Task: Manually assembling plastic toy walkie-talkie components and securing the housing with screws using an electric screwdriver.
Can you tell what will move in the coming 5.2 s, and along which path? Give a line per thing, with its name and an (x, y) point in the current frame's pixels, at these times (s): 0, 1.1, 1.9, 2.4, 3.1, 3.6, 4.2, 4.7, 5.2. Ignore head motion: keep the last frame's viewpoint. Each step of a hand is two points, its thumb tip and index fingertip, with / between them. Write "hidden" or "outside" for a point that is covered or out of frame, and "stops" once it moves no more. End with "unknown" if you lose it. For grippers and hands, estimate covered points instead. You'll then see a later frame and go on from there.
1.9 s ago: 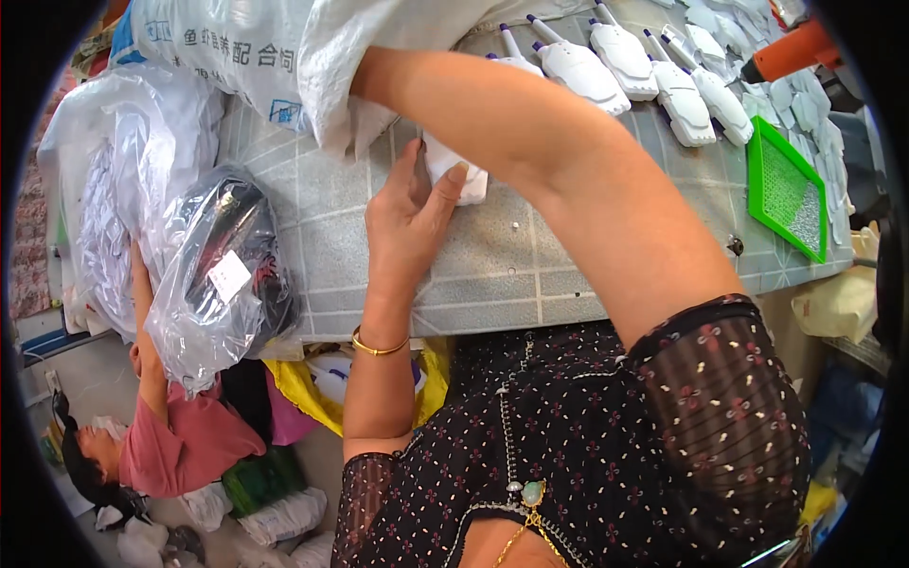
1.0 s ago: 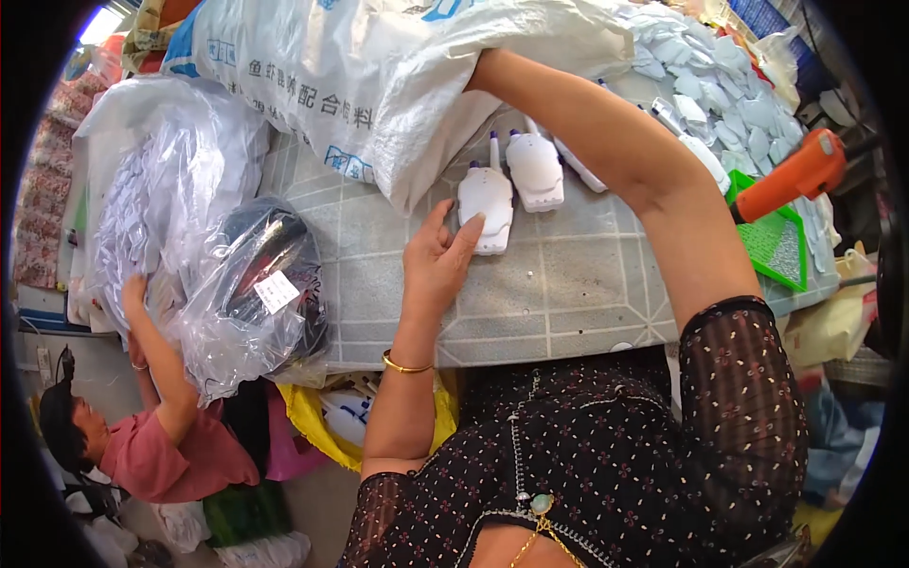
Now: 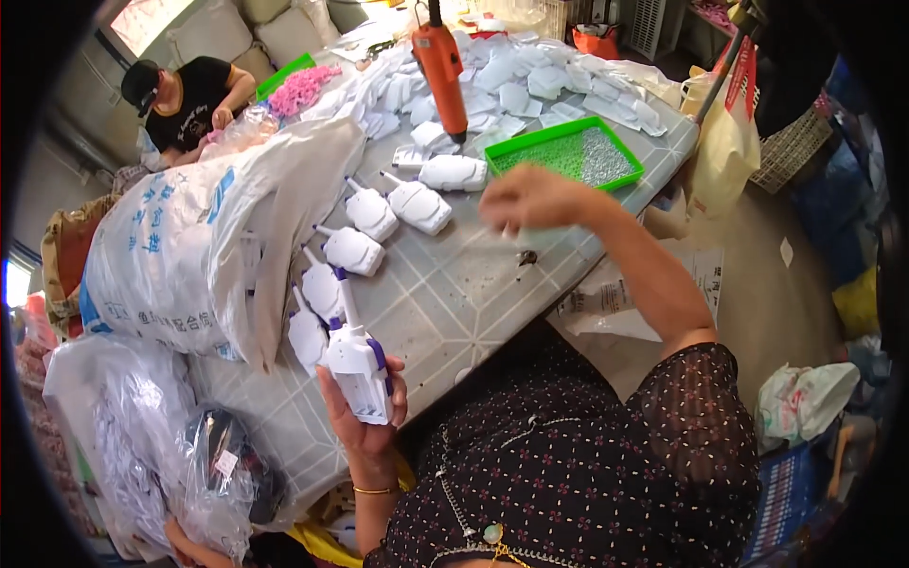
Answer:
white and purple toy walkie-talkie: (357, 369) (409, 325) (369, 341) (366, 344) (379, 345) stops
white plastic battery cover: (508, 230) (428, 288) (389, 326) (396, 323) (396, 364) (389, 372) (396, 369) (395, 363) (389, 362)
left hand: (316, 365)/(369, 340) (401, 341)/(390, 304) (348, 354)/(358, 324) (345, 357)/(353, 328) (346, 360)/(367, 327) (356, 372)/(367, 327) (376, 378)/(361, 330) (372, 372)/(361, 330) (371, 369)/(361, 331)
right hand: (491, 208)/(488, 205) (426, 284)/(420, 259) (407, 358)/(374, 299) (409, 312)/(404, 299) (430, 387)/(386, 344) (428, 379)/(367, 350) (435, 378)/(367, 348) (436, 368)/(383, 364) (429, 360)/(394, 362)

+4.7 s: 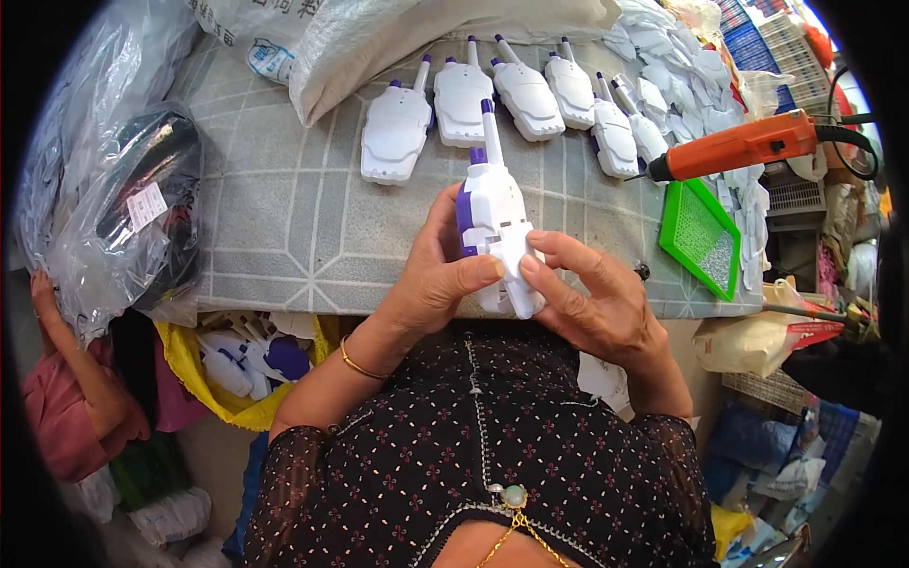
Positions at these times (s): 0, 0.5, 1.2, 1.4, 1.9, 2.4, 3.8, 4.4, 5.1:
white and purple toy walkie-talkie: (493, 230) (489, 226) (502, 227) (502, 238) (540, 244) (522, 225) (572, 209) stops
white plastic battery cover: (517, 267) (506, 256) (517, 252) (510, 262) (535, 272) (512, 253) hidden hidden hidden
white woven sack with blue print: (352, 37) (352, 37) (352, 37) (352, 37) (352, 37) (352, 37) outside outside (325, 40)
left hand: (504, 263)/(490, 187) (499, 255)/(482, 186) (503, 242)/(491, 189) (499, 253)/(499, 200) (530, 249)/(530, 223) (523, 281)/(500, 213) (387, 59)/outside (344, 67)/(347, 41) (422, 194)/(491, 186)
right hand: (541, 304)/(524, 264) (543, 291)/(530, 270) (547, 285)/(545, 273) (537, 302)/(531, 282) (565, 261)/(563, 198) (546, 235)/(540, 188) outside outside (723, 194)/(725, 188)

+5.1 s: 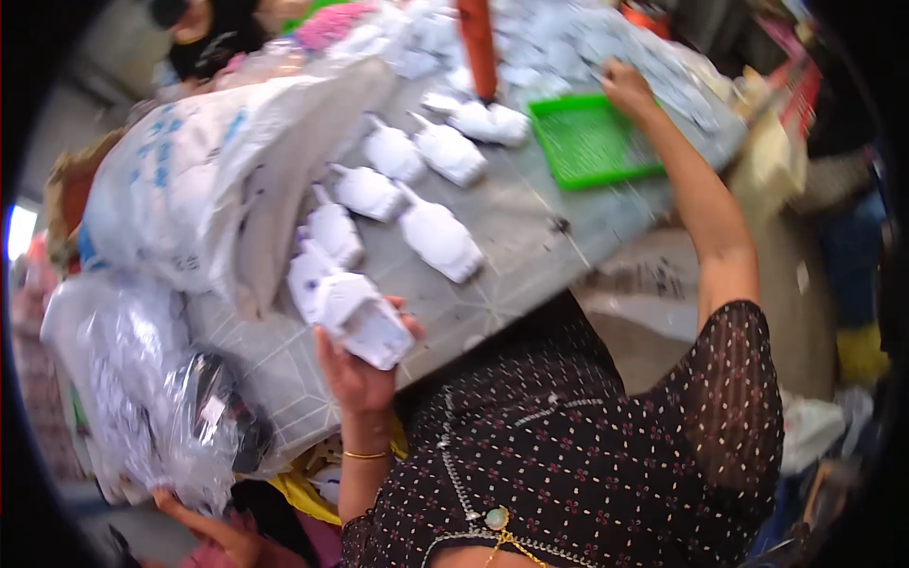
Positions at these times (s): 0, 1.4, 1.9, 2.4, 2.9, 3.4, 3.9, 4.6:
white and purple toy walkie-talkie: (362, 319) (345, 342) (372, 347) (367, 351) (365, 360) (333, 376) (295, 364) (298, 375)
white plastic battery cover: hidden (376, 323) (394, 360) (380, 371) (382, 379) (349, 386) (305, 377) hidden
white woven sack with blue print: (220, 192) (220, 192) (220, 192) (220, 192) (220, 192) (220, 192) (232, 256) (217, 186)
left hand: (318, 332)/(362, 291) (310, 360)/(334, 309) (327, 341)/(360, 308) (324, 354)/(358, 314) (327, 368)/(366, 328) (338, 382)/(334, 369) (291, 372)/(280, 368) (288, 365)/(269, 352)
right hand: (602, 81)/(601, 74) (411, 334)/(385, 292) (440, 373)/(391, 360) (421, 393)/(373, 367) (416, 396)/(375, 357) (373, 346)/(343, 331) (265, 198)/(254, 186) (348, 181)/(368, 187)

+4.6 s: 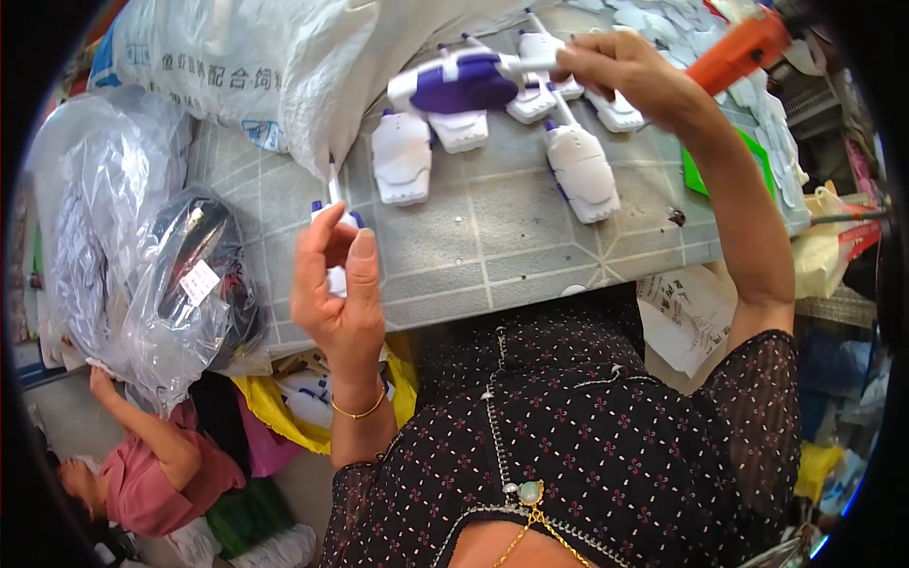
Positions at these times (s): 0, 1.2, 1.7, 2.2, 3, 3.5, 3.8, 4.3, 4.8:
white and purple toy walkie-talkie: (454, 84) (554, 270) (549, 251) (593, 249) (456, 231) (437, 240) (460, 252) (466, 254) (478, 251)
white plastic battery cover: hidden (772, 160) (763, 145) (627, 229) (524, 160) (481, 246) (499, 269) stops
left hand: (360, 239)/(335, 212) (470, 225)/(537, 230) (477, 215)/(536, 216) (540, 256)/(543, 187) (414, 231)/(449, 180) (391, 230)/(449, 183) (418, 238)/(465, 196) (433, 240)/(458, 195) (435, 233)/(484, 199)
right hand: (548, 55)/(552, 75) (767, 165)/(782, 164) (777, 153)/(780, 146) (640, 199)/(641, 175) (562, 173)/(560, 137) (528, 285)/(515, 228) (531, 302)/(516, 259) (528, 314)/(506, 259) (528, 317)/(513, 261)

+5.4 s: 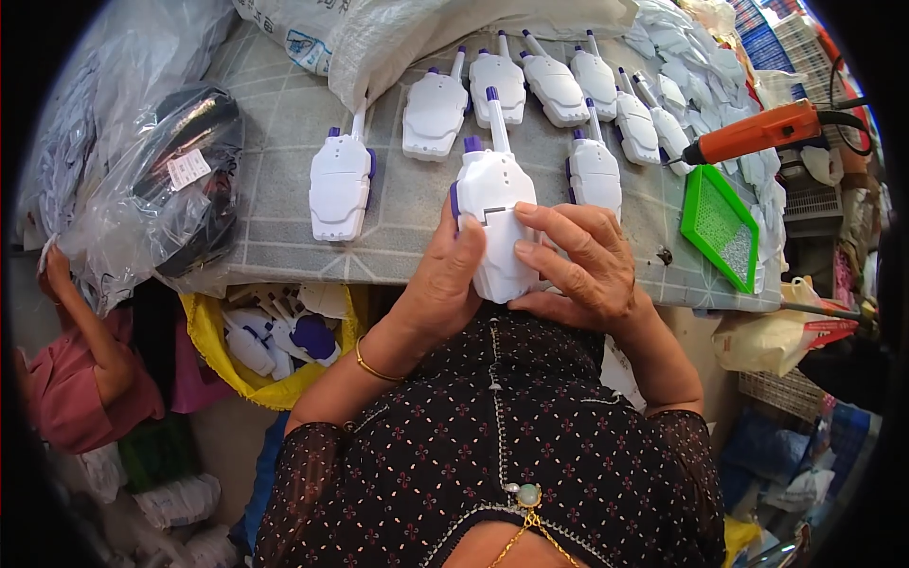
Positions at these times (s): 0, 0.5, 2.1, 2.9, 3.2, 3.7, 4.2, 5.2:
white and purple toy walkie-talkie: (497, 223) (498, 226) (487, 196) (493, 183) stops
white and purple toy walkie-talkie: hidden hidden hidden hidden hidden (519, 27) (574, 195) (595, 227)
white plastic battery cover: (504, 254) (503, 260) (467, 214) hidden hidden hidden hidden hidden
white woven sack with blue print: (384, 31) (384, 31) (384, 31) outside outside outside stops
left hand: (462, 206)/(500, 178) (439, 187)/(517, 187) (473, 206)/(456, 168) (462, 207)/(433, 162) (479, 213)/(446, 165) (457, 196)/(439, 161) (522, 180)/(561, 163) (575, 188)/(605, 193)
right hand: (517, 302)/(528, 243) (515, 309)/(525, 263) (687, 231)/(684, 224) outside outside (542, 13)/(519, 47) (569, 277)/(613, 218) (664, 238)/(688, 230)

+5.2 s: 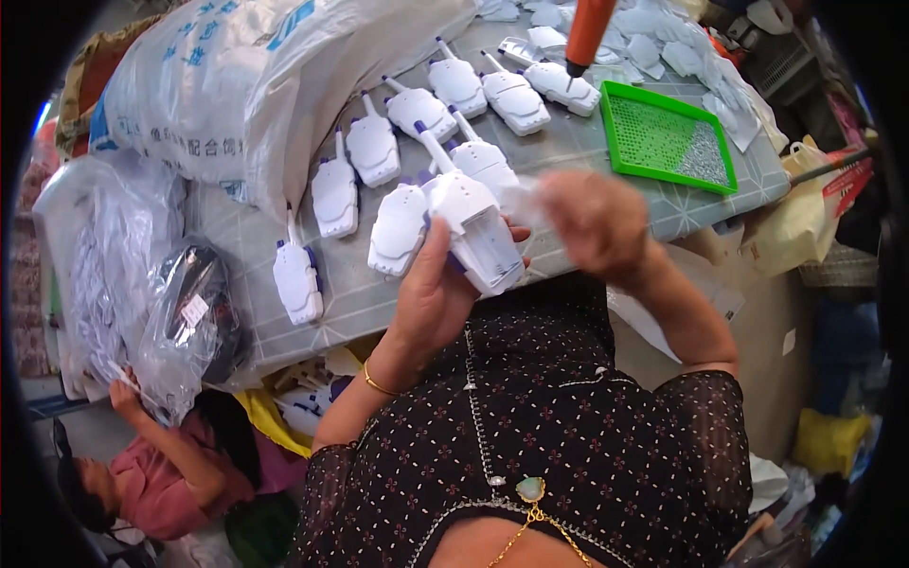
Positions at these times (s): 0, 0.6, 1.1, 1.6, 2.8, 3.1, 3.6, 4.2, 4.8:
white and purple toy walkie-talkie: (473, 231) (431, 242) (439, 252) (443, 259) (440, 269) (368, 264) (335, 266) (346, 278) (346, 278)
white plastic battery cover: (523, 200) (450, 278) (445, 287) (444, 295) (442, 297) (373, 284) hidden hidden hidden
orange electric screwdriver: (589, 28) (589, 28) (589, 28) (589, 28) (589, 28) (589, 28) outside (715, 49) (707, 62)
left hand: (425, 213)/(477, 193) (372, 233)/(429, 201) (386, 239)/(445, 211) (386, 240)/(455, 219) (455, 290)/(417, 220) (374, 277)/(347, 233) (329, 275)/(310, 252) (537, 103)/(551, 57) (553, 112)/(570, 78)
right hand: (559, 202)/(566, 184) (481, 313)/(453, 267) (481, 320)/(455, 281) (480, 328)/(444, 287) (478, 323)/(429, 244) (468, 292)/(442, 226) (575, 24)/(579, 6) (663, 43)/(669, 45) (654, 60)/(662, 63)

